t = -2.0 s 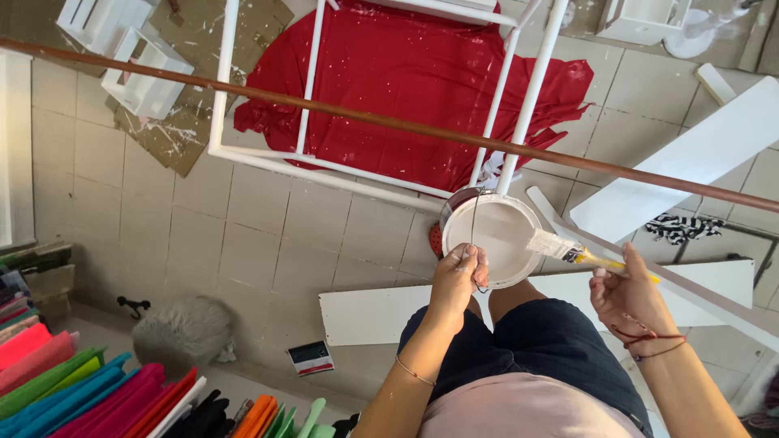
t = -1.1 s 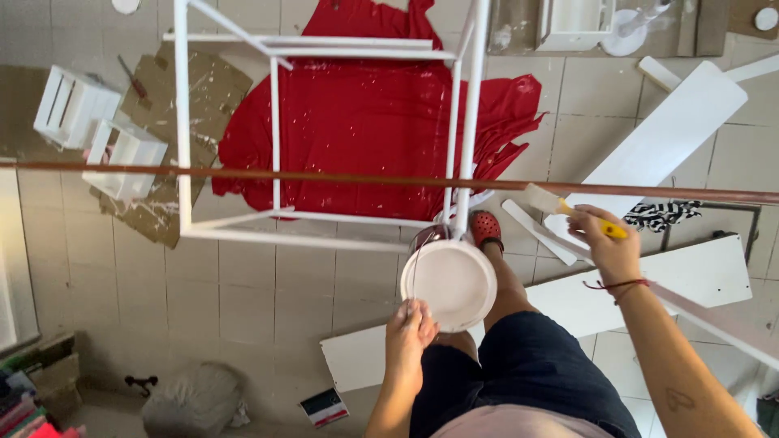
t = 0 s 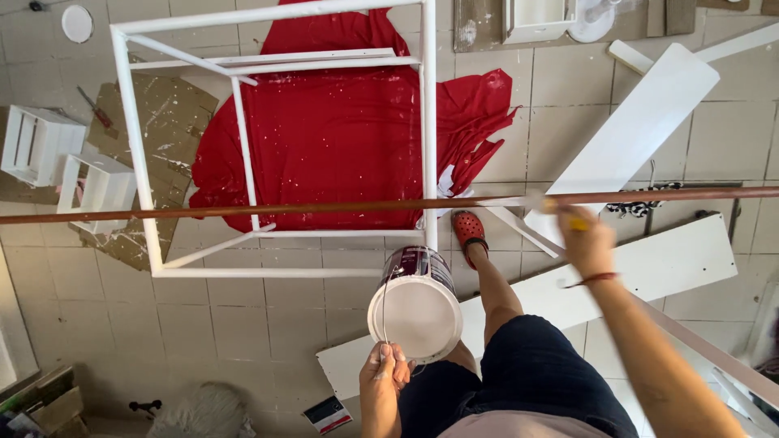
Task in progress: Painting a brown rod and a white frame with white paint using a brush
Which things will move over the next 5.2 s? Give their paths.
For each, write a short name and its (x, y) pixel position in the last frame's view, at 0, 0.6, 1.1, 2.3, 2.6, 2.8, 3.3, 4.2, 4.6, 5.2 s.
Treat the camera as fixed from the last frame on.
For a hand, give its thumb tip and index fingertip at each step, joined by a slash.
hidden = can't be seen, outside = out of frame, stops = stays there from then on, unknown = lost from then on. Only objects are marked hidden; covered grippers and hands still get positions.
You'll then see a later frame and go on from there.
yellow-handled paintbrush: (562, 213) (509, 215) (548, 212) (593, 202) (600, 200) (480, 210) (695, 203) (671, 205) (629, 226) (684, 215)
right hand: (572, 225)/(560, 210) (511, 220)/(508, 216) (562, 225)/(547, 208) (597, 206)/(595, 197) (586, 192)/(602, 198) (482, 216)/(480, 216) (699, 204)/(697, 200) (671, 214)/(670, 204) (628, 230)/(626, 225) (678, 218)/(684, 216)

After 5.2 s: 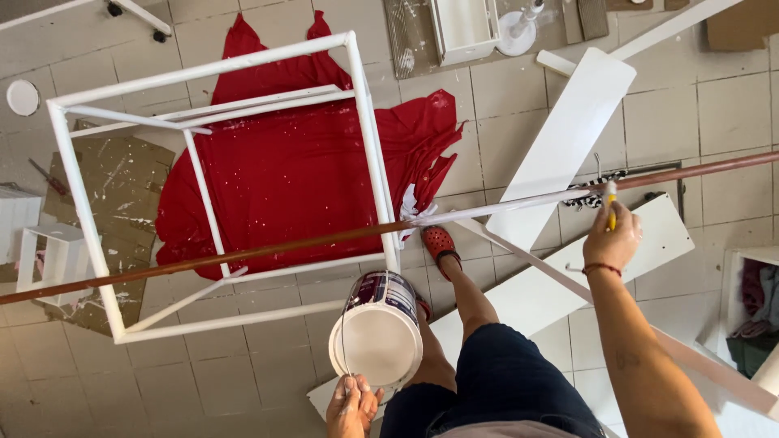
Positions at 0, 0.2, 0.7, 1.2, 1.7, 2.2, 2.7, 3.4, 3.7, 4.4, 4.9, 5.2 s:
white paint can with wire handle: (376, 336) (376, 338) (379, 337) (376, 340) (371, 343) (361, 350) (358, 352) (360, 352) (363, 349) (368, 345) (337, 368) (255, 408)
yellow-handled paintbrush: (611, 204) (526, 223) (551, 215) (550, 213) (380, 244) (452, 234) (460, 228) (452, 231) (591, 201) (540, 209) (494, 217) (407, 257)
left hand: (346, 374)/(366, 390) (348, 374)/(367, 391) (353, 377)/(368, 390) (348, 378)/(367, 394) (349, 380)/(363, 391) (342, 380)/(360, 396) (336, 385)/(353, 400) (338, 384)/(354, 400) (341, 384)/(355, 399) (342, 382)/(360, 396) (328, 388)/(352, 405) (269, 422)/outside
right hand: (606, 208)/(612, 205) (533, 228)/(527, 219) (550, 222)/(549, 216) (563, 219)/(553, 207) (381, 248)/(379, 242) (455, 242)/(450, 232) (462, 231)/(459, 224) (450, 235)/(448, 227) (596, 203)/(594, 200) (542, 218)/(537, 212) (498, 222)/(498, 215) (408, 261)/(411, 257)

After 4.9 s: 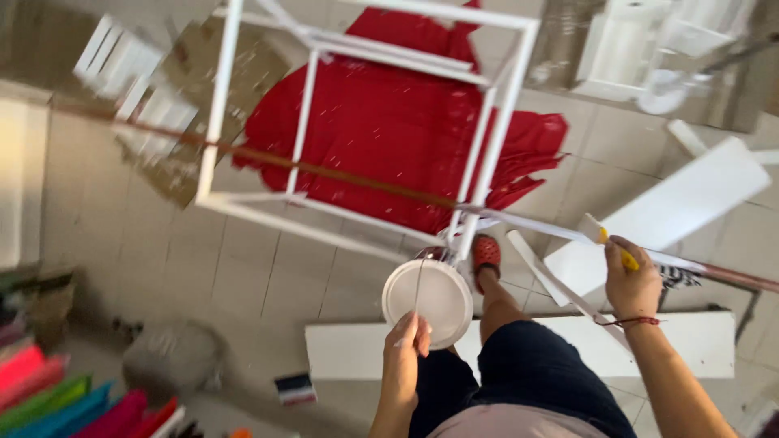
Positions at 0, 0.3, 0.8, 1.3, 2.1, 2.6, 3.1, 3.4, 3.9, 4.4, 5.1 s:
white paint can with wire handle: (427, 301) (353, 298) (222, 252) (220, 244) (211, 241) (214, 240) (219, 244) (223, 243) (224, 245) (241, 239) (259, 238)
yellow-handled paintbrush: (609, 241) (525, 237) (333, 286) (239, 256) (288, 253) (329, 261) (335, 258) (323, 246) (327, 254) (398, 212) (376, 197)
left hand: (413, 313)/(430, 336) (361, 315)/(346, 334) (238, 298)/(233, 287) (221, 286)/(224, 274) (200, 263)/(199, 261) (196, 264)/(199, 259) (202, 274)/(203, 270) (203, 277)/(208, 265) (204, 256)/(205, 270) (215, 257)/(213, 270) (228, 259)/(228, 268)
right hand: (612, 246)/(611, 241) (527, 240)/(526, 239) (328, 283)/(324, 278) (234, 257)/(239, 252) (298, 248)/(293, 249) (348, 239)/(334, 267) (353, 230)/(347, 254) (336, 216)/(336, 243) (336, 249)/(334, 249) (394, 219)/(401, 212) (374, 202)/(377, 197)

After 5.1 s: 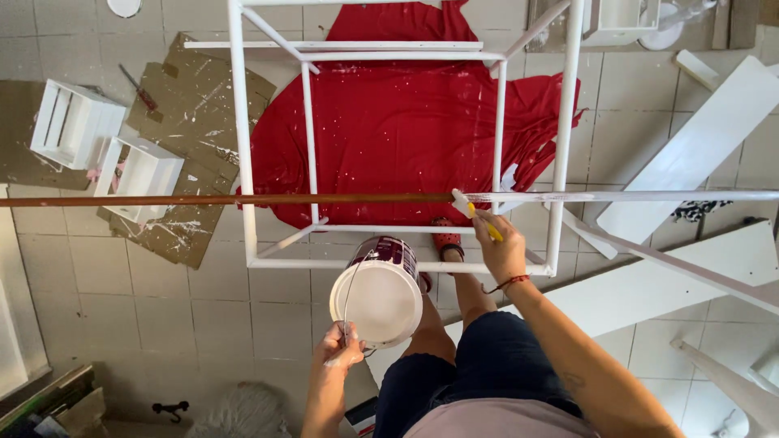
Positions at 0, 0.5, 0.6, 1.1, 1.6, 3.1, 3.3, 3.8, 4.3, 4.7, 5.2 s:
white paint can with wire handle: (377, 297) (375, 295) (375, 297) (375, 297) (376, 296) (370, 301) (371, 301) (367, 299) (360, 303) (356, 305) (354, 306)
yellow-handled paintbrush: (476, 214) (616, 218) (552, 220) (670, 223) (535, 215) (487, 218) (621, 220) (416, 212) (559, 214) (413, 208) (462, 210)
left hand: (355, 331)/(357, 340) (351, 329)/(356, 333) (352, 332)/(355, 338) (350, 332)/(354, 340) (351, 335)/(352, 331) (344, 335)/(350, 337) (349, 332)/(353, 335) (351, 333)/(351, 344) (343, 335)/(341, 350) (344, 362)/(334, 355) (343, 340)/(328, 358)
right hand: (476, 221)/(475, 214) (601, 229)/(612, 217) (554, 224)/(552, 224) (672, 224)/(665, 222) (537, 218)/(533, 212) (490, 223)/(491, 216) (622, 223)/(620, 214) (415, 216)/(414, 210) (558, 215)/(557, 214) (420, 212)/(421, 209) (464, 216)/(461, 209)

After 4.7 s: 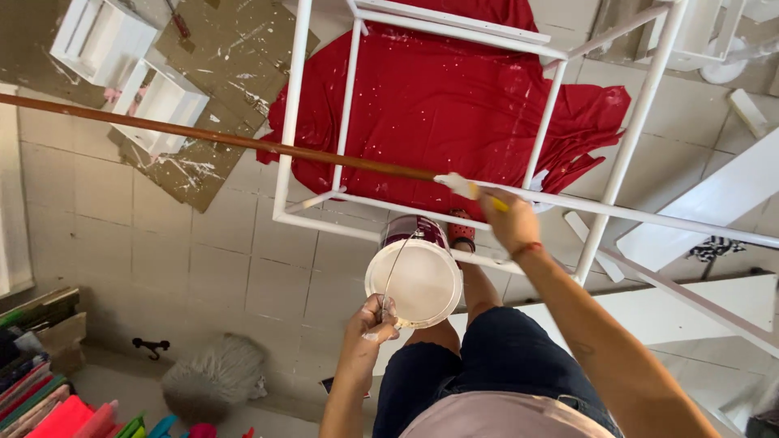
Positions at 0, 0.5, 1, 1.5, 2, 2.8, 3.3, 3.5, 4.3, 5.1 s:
yellow-handled paintbrush: (475, 192) (519, 205) (552, 207) (467, 194) (694, 247) (741, 240) (697, 226) (730, 233) outside (755, 260)
left hand: (392, 333)/(384, 324) (392, 310)/(375, 326) (394, 314)/(384, 327) (399, 317)/(382, 328) (397, 318)/(396, 326) (390, 303)/(398, 316) (386, 303)/(395, 321) (386, 305)/(395, 321) (382, 304)/(390, 322) (378, 302)/(385, 320)
right hand: (483, 197)/(481, 194) (521, 211)/(517, 203) (555, 210)/(555, 204) (471, 200)/(470, 195) (696, 247)/(690, 246) (740, 241)/(734, 237) (696, 225)/(688, 227) (734, 227)/(725, 231) (774, 253)/(774, 255) (754, 263)/(744, 253)

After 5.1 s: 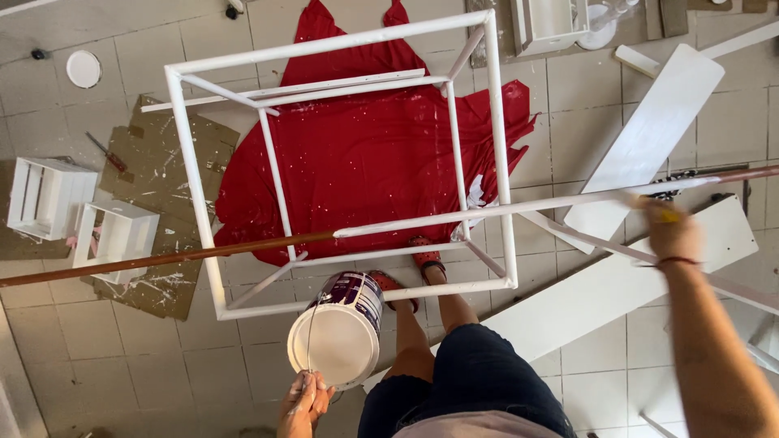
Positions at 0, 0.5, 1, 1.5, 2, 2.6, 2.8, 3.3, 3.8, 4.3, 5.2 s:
white paint can with wire handle: (336, 336) (331, 338) (329, 337) (329, 335) (337, 336) (332, 338) (313, 343) (159, 394) (81, 394) (134, 376) (121, 379)
yellow-handled paintbrush: (649, 208) (607, 214) (598, 214) (524, 233) (569, 216) (417, 235) (375, 242) (351, 283) (256, 315) (155, 377) (176, 379)
left hand: (309, 374)/(320, 390) (299, 381)/(310, 389) (296, 376)/(309, 386) (300, 373)/(311, 386) (304, 374)/(316, 387) (297, 375)/(308, 387) (298, 379)/(295, 395) outside/(169, 435) (92, 418)/(109, 421) (124, 390)/(126, 404) (106, 395)/(109, 412)
right hand: (648, 211)/(638, 204) (610, 215)/(605, 213) (599, 216)/(591, 212) (530, 238)/(527, 230) (566, 221)/(567, 216) (414, 241)/(416, 234) (373, 246)/(377, 240) (351, 284)/(354, 282) (255, 320)/(261, 316) (154, 375)/(158, 368) (173, 380)/(181, 378)

